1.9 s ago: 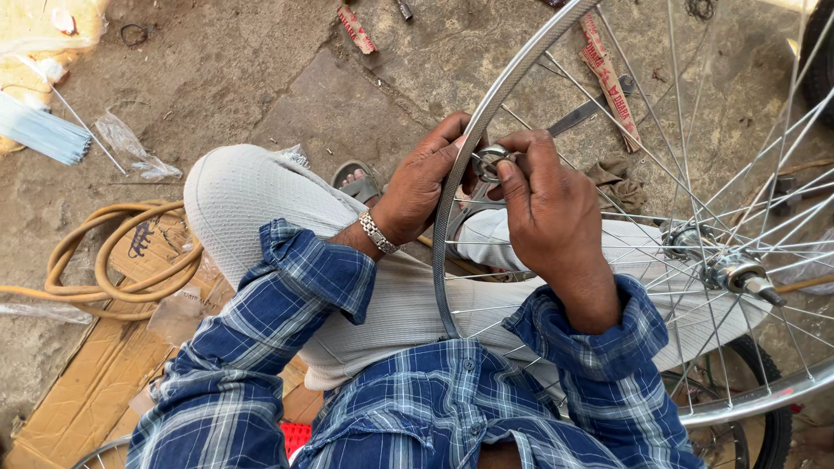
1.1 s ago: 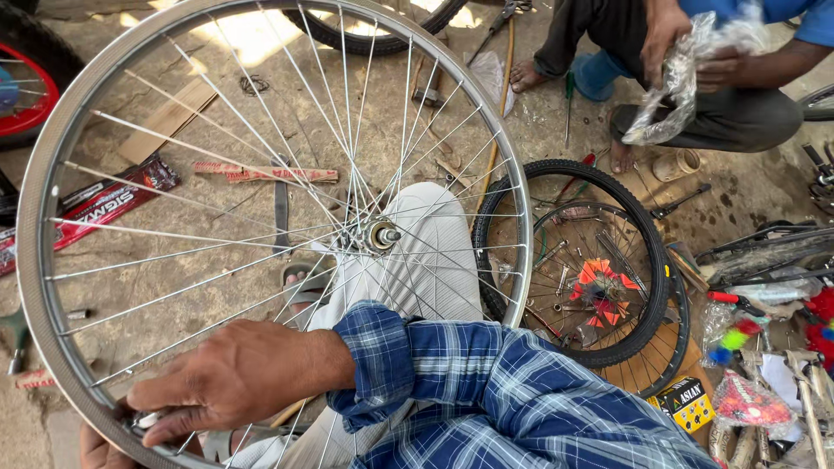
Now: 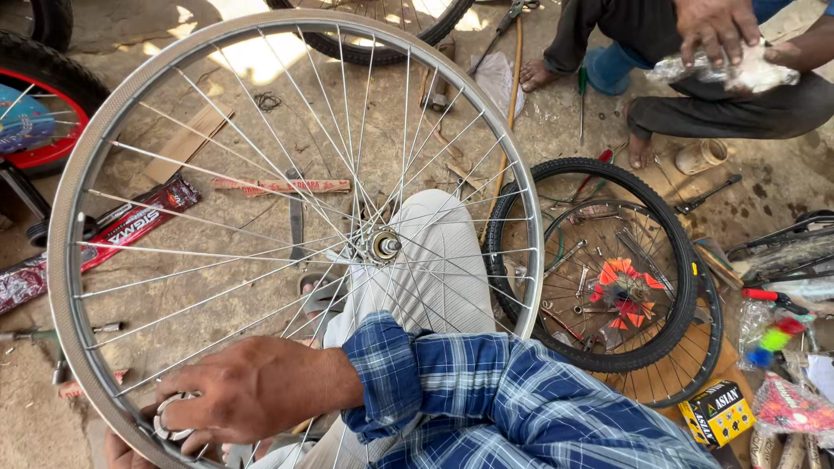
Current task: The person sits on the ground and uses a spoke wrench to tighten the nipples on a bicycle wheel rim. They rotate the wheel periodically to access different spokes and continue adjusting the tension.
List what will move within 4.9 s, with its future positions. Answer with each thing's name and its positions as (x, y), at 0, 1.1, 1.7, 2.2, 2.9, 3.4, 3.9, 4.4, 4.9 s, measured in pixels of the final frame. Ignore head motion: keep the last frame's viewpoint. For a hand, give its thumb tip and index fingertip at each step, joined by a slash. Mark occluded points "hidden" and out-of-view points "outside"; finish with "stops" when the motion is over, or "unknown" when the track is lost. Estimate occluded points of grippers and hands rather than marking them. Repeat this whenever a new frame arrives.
silver spoked bicycle wheel: (370, 245) (366, 242) (369, 240) (406, 217) (426, 250) (419, 250) (420, 246) (436, 263) (382, 257)
round metal spoke wrench: (175, 417) (101, 402) (136, 409) (176, 357) (247, 342) (233, 350) (246, 339) (272, 342) (326, 318)
left hand: (133, 404)/(126, 390) (125, 421)/(116, 409) (141, 429)/(129, 417) (178, 379)/(172, 363) (231, 350)/(244, 332) (229, 344)/(240, 331) (226, 343)/(241, 334) (264, 326)/(275, 319) (301, 321)/(315, 307)
right hand: (188, 455)/(182, 424) (122, 430)/(123, 411) (169, 434)/(162, 401) (196, 363)/(188, 335) (247, 333)/(241, 326) (249, 368)/(239, 357) (258, 363)/(225, 311) (290, 361)/(282, 340) (339, 336)/(347, 321)

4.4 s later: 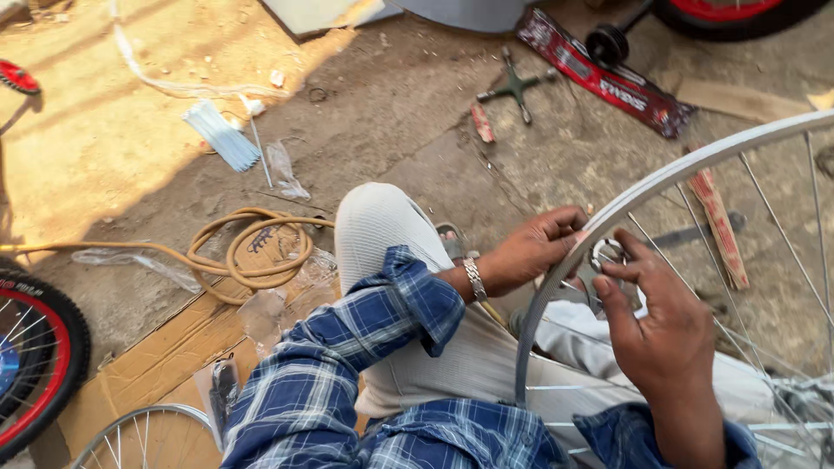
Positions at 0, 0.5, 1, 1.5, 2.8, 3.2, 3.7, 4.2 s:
silver spoked bicycle wheel: (801, 397) (735, 321) (705, 281) outside (788, 355) (784, 358) (816, 352) (817, 347)
round metal spoke wrench: (607, 255) (623, 287) (654, 274) (599, 202) (564, 219) (575, 227) (585, 211) (578, 196)
left hand: (588, 235)/(592, 241) (604, 265)/(612, 269) (618, 251)/(632, 250) (556, 199)/(575, 211) (549, 202)/(581, 209) (549, 206)/(582, 210) (551, 196)/(573, 207) (544, 185)/(560, 195)
right hand: (598, 279)/(612, 263) (608, 307)/(628, 308) (636, 281)/(649, 279) (591, 233)/(595, 207) (565, 223)/(574, 213) (583, 222)/(597, 207) (566, 232)/(602, 205) (570, 205)/(600, 206)

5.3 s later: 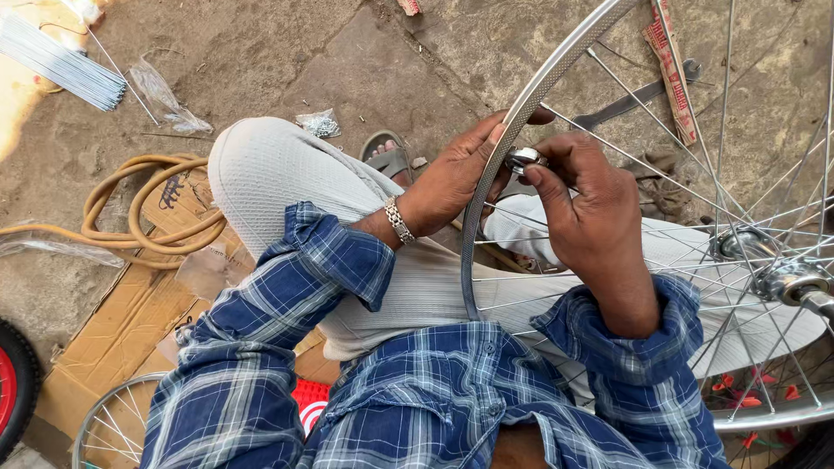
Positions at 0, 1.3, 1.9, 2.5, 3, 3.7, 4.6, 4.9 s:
silver spoked bicycle wheel: (769, 266) (816, 262) (820, 271) (775, 268) (780, 264) (795, 210) (756, 186) (734, 214)
round metal spoke wrench: (524, 160) (544, 148) (622, 88) (530, 157) (528, 156) (490, 147) (430, 188) (393, 215)
left hand: (504, 128)/(543, 118) (523, 114)/(549, 104) (520, 97)/(542, 85) (505, 136)/(530, 112) (508, 128)/(530, 97) (453, 122)/(473, 91) (392, 152)/(418, 121) (359, 192)/(389, 155)
right hand: (527, 168)/(541, 155) (535, 175)/(555, 168) (593, 110)/(620, 108) (541, 159)/(540, 151) (535, 157)/(541, 147) (490, 175)/(497, 162) (429, 215)/(438, 173) (410, 227)/(418, 223)

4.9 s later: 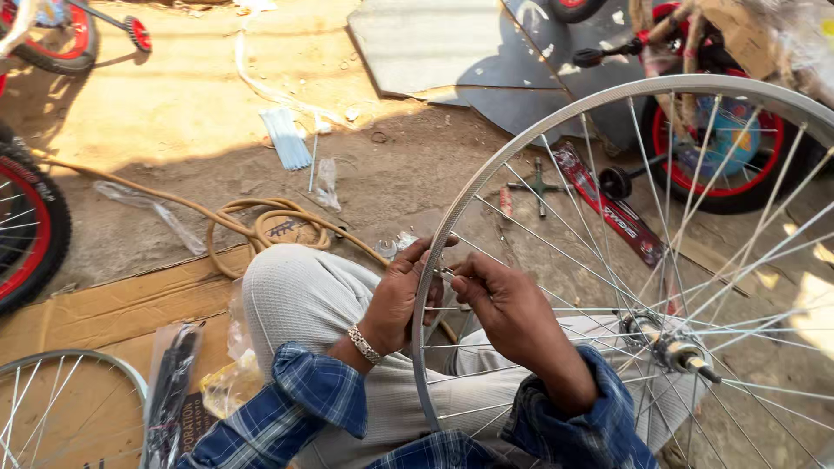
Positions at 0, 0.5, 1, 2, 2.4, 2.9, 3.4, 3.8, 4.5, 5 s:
silver spoked bicycle wheel: (658, 339) (622, 313) (590, 290) (601, 293) (583, 309) (587, 307) (594, 299) (596, 299) (600, 295) (605, 284)
round metal spoke wrench: (447, 272) (434, 281) (427, 272) (447, 246) (433, 273) (420, 277) (431, 277) stops
left hand: (430, 251)/(455, 240) (409, 261)/(428, 241) (399, 256)/(417, 232) (423, 279)/(449, 283) (419, 269)/(448, 263) (417, 269)/(445, 266) (417, 269)/(442, 262) stops
right hand: (456, 282)/(459, 286) (436, 283)/(448, 276) (417, 297)/(431, 265) (438, 252)/(456, 249) (433, 269)/(438, 261) (423, 291)/(428, 286) (429, 291)/(425, 251) (428, 288)/(438, 275) (433, 277)/(430, 261) (431, 279)/(429, 256)

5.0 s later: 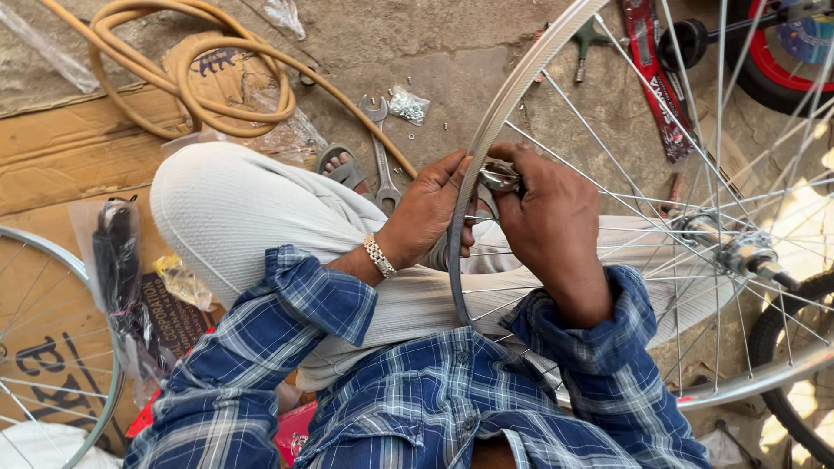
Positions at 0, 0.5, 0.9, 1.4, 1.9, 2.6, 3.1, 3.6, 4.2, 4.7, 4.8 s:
silver spoked bicycle wheel: (723, 241) (726, 243) (612, 195) (577, 164) (732, 280) (721, 248) (720, 250) (719, 253) (718, 251) (715, 247) (714, 245)
round metal spoke wrench: (498, 175) (498, 173) (517, 177) (568, 144) (529, 219) (511, 189) (507, 197) (511, 197) (509, 200) (499, 198) (502, 198)
left hand: (469, 163)/(491, 163) (463, 161)/(483, 179) (493, 168)/(515, 168) (493, 209)/(513, 215) (498, 204)/(514, 195) (485, 182)/(504, 180) (485, 185)/(504, 176) (485, 184)/(502, 170) (486, 183)/(507, 176) (481, 182)/(501, 168) (480, 183)/(499, 171)
right hand: (493, 183)/(497, 152) (484, 190)/(505, 141) (528, 183)/(534, 156) (559, 133)/(562, 130) (539, 211)/(543, 203) (518, 192)/(524, 182) (511, 194)/(517, 190) (514, 195)/(516, 178) (499, 231)/(522, 215) (498, 198)/(513, 184) (514, 190)/(515, 179)

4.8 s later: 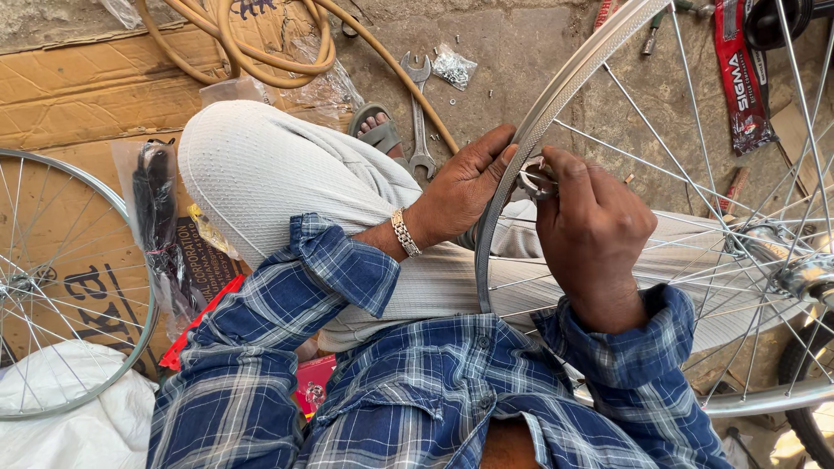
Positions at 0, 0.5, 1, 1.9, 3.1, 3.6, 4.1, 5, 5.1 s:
silver spoked bicycle wheel: (779, 258) (800, 256) (807, 262) (821, 254) (792, 249) (781, 249) (783, 263) (806, 289) (796, 271)
round metal spoke wrench: (536, 176) (546, 169) (565, 142) (620, 95) (542, 170) (530, 169) (539, 183) (566, 159) (548, 133)
left hand: (513, 155)/(536, 143) (505, 146)/(522, 124) (516, 113)/(538, 113) (508, 142)/(520, 159) (514, 140)/(536, 125) (513, 141)/(517, 122) (525, 142)/(542, 154) (517, 124)/(548, 93) (523, 115)/(553, 79)
right hand: (550, 168)/(554, 155) (528, 199)/(559, 156) (549, 178)/(592, 128) (614, 120)/(641, 105) (532, 194)/(548, 156) (540, 200)/(552, 190) (525, 218)/(540, 198) (576, 174)/(590, 158) (558, 146)/(572, 138)

